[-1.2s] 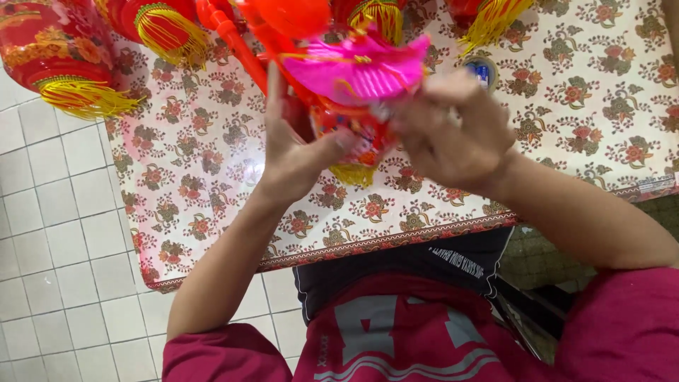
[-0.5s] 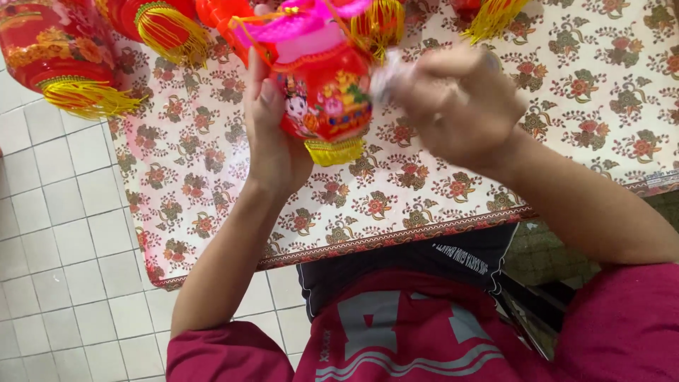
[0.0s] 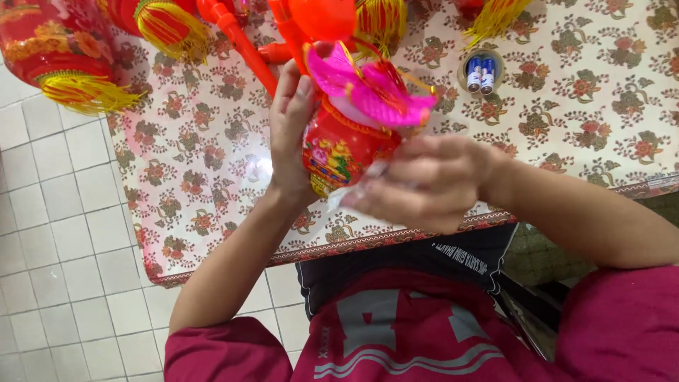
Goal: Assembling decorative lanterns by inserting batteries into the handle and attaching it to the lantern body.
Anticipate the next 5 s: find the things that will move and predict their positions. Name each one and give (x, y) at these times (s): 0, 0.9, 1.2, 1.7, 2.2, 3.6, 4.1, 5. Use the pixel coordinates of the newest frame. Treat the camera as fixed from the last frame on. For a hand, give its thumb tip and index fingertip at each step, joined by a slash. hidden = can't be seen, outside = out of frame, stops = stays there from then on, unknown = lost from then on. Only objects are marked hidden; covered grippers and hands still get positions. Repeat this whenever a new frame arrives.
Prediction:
small red lantern with pink pagoda roof and orange handle: (355, 127) (365, 109) (347, 94) (321, 99) (320, 114) (325, 119) (287, 102) (501, 29)
crumpled white wiping tissue: (352, 193) (406, 101) (370, 161) (339, 176) (356, 175) (365, 167) (360, 129) hidden
left hand: (309, 84)/(324, 58) (348, 131)/(328, 53) (319, 107)/(321, 65) (277, 88)/(321, 87) (269, 101)/(299, 96) (280, 98)/(344, 76) (232, 98)/(260, 110) (473, 59)/outside
right hand: (365, 193)/(345, 193) (408, 113)/(421, 91) (373, 162)/(358, 162) (366, 174)/(351, 171) (365, 174)/(361, 175) (421, 171)/(416, 180) (357, 134)/(360, 141) (552, 87)/(600, 14)

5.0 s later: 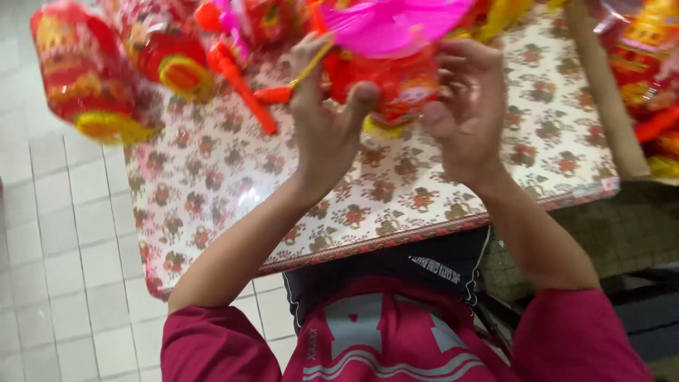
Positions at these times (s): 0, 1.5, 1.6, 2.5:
small red lantern with pink pagoda roof and orange handle: (387, 62) outside outside outside
left hand: (367, 83)/(350, 39) outside outside outside

